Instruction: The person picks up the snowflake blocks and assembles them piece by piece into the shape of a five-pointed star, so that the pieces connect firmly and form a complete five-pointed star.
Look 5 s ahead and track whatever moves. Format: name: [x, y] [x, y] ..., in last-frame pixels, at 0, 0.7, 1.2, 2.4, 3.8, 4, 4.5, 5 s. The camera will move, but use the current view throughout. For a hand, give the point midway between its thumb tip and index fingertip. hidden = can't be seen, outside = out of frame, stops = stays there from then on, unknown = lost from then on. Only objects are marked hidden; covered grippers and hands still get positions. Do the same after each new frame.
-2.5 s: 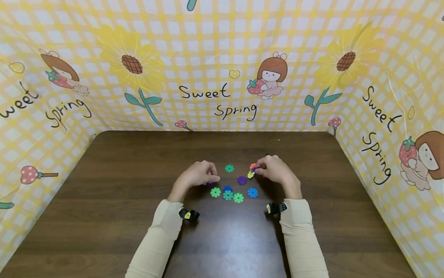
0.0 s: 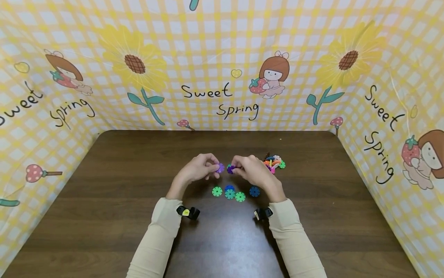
purple snowflake block: [231, 170] [230, 166] [229, 164] [223, 160] [224, 163] [224, 161] stops
teal green snowflake block: [230, 194] [230, 194] [230, 194] [231, 185] [229, 165] stops
right hand: [225, 169] [225, 167] [224, 166] [223, 185] [225, 165] [225, 164] [223, 164] [220, 165]

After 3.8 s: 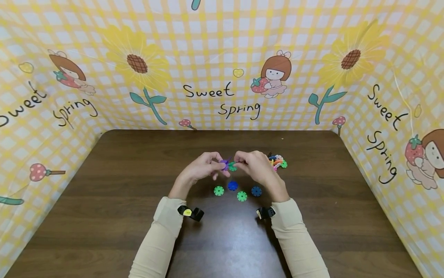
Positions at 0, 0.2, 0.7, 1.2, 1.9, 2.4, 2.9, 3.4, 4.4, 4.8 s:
purple snowflake block: [224, 165] [224, 164] [223, 164] [221, 163] [221, 162] [220, 162] [219, 161] [221, 162] [217, 165] [213, 164]
right hand: [227, 164] [226, 164] [225, 163] [221, 165] [228, 173] [230, 164] [229, 163] [227, 165] [227, 167] [247, 159]

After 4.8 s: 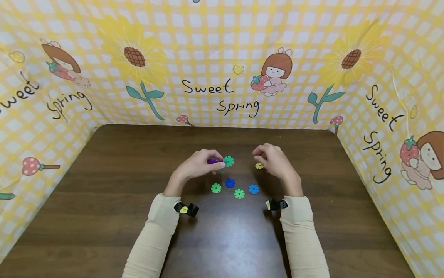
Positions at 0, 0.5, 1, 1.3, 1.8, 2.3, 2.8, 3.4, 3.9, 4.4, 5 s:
yellow, orange and purple snowflake cluster: [260, 165] [262, 165] [256, 159] [247, 152] [241, 154] [240, 155] [238, 153] [238, 152] [238, 152] [231, 158] [223, 149]
teal green snowflake block: [228, 161] [228, 162] [229, 163] [231, 162] [230, 161] [228, 162] [227, 161] [225, 153] [225, 153] [221, 163] [221, 164]
left hand: [217, 163] [217, 162] [218, 162] [220, 162] [219, 161] [218, 160] [220, 162] [220, 156] [221, 155] [225, 161] [218, 156]
right hand: [246, 157] [253, 165] [248, 157] [240, 147] [234, 151] [233, 151] [227, 152] [229, 152] [228, 150] [222, 155] [244, 186]

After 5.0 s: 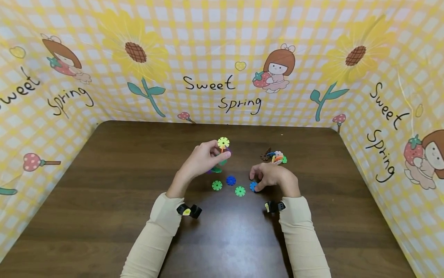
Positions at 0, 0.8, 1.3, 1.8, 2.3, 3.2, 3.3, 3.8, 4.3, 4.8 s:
purple snowflake block: hidden [214, 163] [216, 164] [218, 162] [220, 163] [232, 174] stops
purple snowflake block: hidden hidden [219, 161] [222, 159] [224, 160] [234, 170] stops
teal green snowflake block: [216, 170] [221, 163] [225, 163] [228, 162] [229, 163] [239, 170] stops
teal green snowflake block: [222, 161] [224, 154] [226, 154] [229, 155] [232, 156] [237, 163] [236, 163] stops
light blue snowflake block: [254, 186] [254, 187] [251, 169] [242, 152] [241, 148] [239, 151] [238, 151] [234, 149] [232, 151] [231, 153]
pink, white and yellow snowflake cluster: [275, 161] [275, 161] [275, 161] [275, 161] [275, 161] [275, 161] [275, 161] [275, 161] [269, 163] [264, 153]
left hand: [219, 154] [218, 144] [218, 143] [222, 144] [223, 146] [229, 153] [228, 153] [225, 152] stops
right hand: [245, 184] [245, 186] [242, 170] [233, 155] [234, 152] [233, 154] [236, 151] [262, 156] [261, 163] [253, 153]

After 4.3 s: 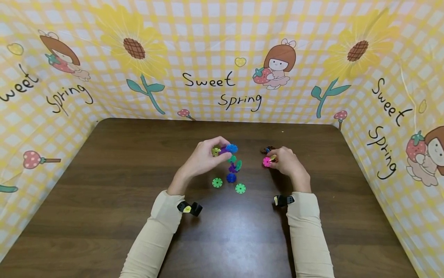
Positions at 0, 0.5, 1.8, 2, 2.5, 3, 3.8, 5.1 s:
yellow, orange and purple snowflake cluster: [220, 151] [220, 152] [218, 153] [218, 154] [220, 155] [221, 155] hidden [213, 168]
purple snowflake block: [232, 169] [231, 170] [221, 176] [219, 176] [219, 175] [221, 175] [220, 182] [220, 173]
purple snowflake block: [234, 166] [234, 166] [224, 172] [224, 172] hidden hidden hidden [222, 171]
teal green snowflake block: [239, 166] [238, 166] [228, 174] [227, 174] [228, 173] [230, 174] [225, 179] [226, 168]
teal green snowflake block: [233, 160] [233, 160] [226, 165] [226, 165] [226, 167] [228, 167] hidden [221, 165]
light blue snowflake block: [232, 148] [231, 150] [230, 152] [230, 153] [229, 154] [229, 153] [225, 163] hidden
pink, white and yellow snowflake cluster: [269, 161] [264, 150] [245, 147] [244, 147] [242, 149] [241, 150] [232, 157] [223, 147]
left hand: [224, 151] [224, 153] [225, 155] [225, 156] [224, 157] [225, 157] [225, 163] [219, 152]
right hand: [261, 160] [254, 151] [239, 146] [239, 146] [236, 149] [236, 149] [230, 155] [234, 183]

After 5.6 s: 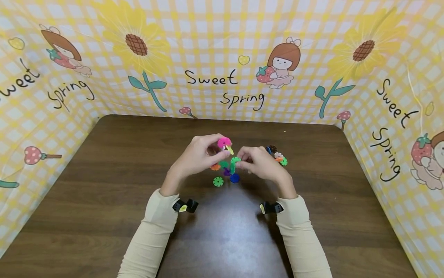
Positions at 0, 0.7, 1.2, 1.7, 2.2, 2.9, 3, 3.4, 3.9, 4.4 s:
yellow, orange and purple snowflake cluster: [216, 167] [219, 166] [222, 168] [226, 170] [228, 170] [225, 172] [224, 172] [222, 174] [219, 173] [212, 173]
purple snowflake block: [228, 175] [242, 169] [246, 169] [254, 175] [257, 170] [253, 176] [253, 176] [251, 180] [247, 175] [238, 182]
purple snowflake block: [227, 171] [238, 167] [241, 169] [247, 174] [248, 170] [244, 174] [244, 174] [242, 178] [239, 173] [232, 179]
teal green snowflake block: [232, 168] [242, 164] [245, 165] [250, 171] [251, 166] [248, 170] [247, 171] [246, 174] [243, 170] [237, 178]
teal green snowflake block: [225, 165] [231, 162] [234, 165] [238, 168] [239, 166] [236, 169] [235, 169] [233, 171] [230, 169] [225, 172]
light blue snowflake block: hidden [225, 157] [227, 158] [229, 163] [229, 162] [226, 163] [225, 165] [224, 166] [221, 163] [216, 166]
pink, white and yellow snowflake cluster: [225, 145] [222, 145] [224, 146] [222, 150] [219, 152] [218, 152] stops
light green snowflake block: [236, 161] [238, 152] [238, 152] [235, 150] [234, 151] [232, 153] [232, 153] [230, 155] [227, 150] [227, 153]
orange, pale pink and green snowflake cluster: [280, 159] [280, 159] [280, 159] [280, 159] [280, 159] [268, 152] [264, 150] [251, 146] [248, 145] [241, 156]
right hand: [229, 164] [233, 154] [231, 154] [230, 150] [261, 145] [255, 148] [253, 146] [242, 146] [232, 147] [232, 162]

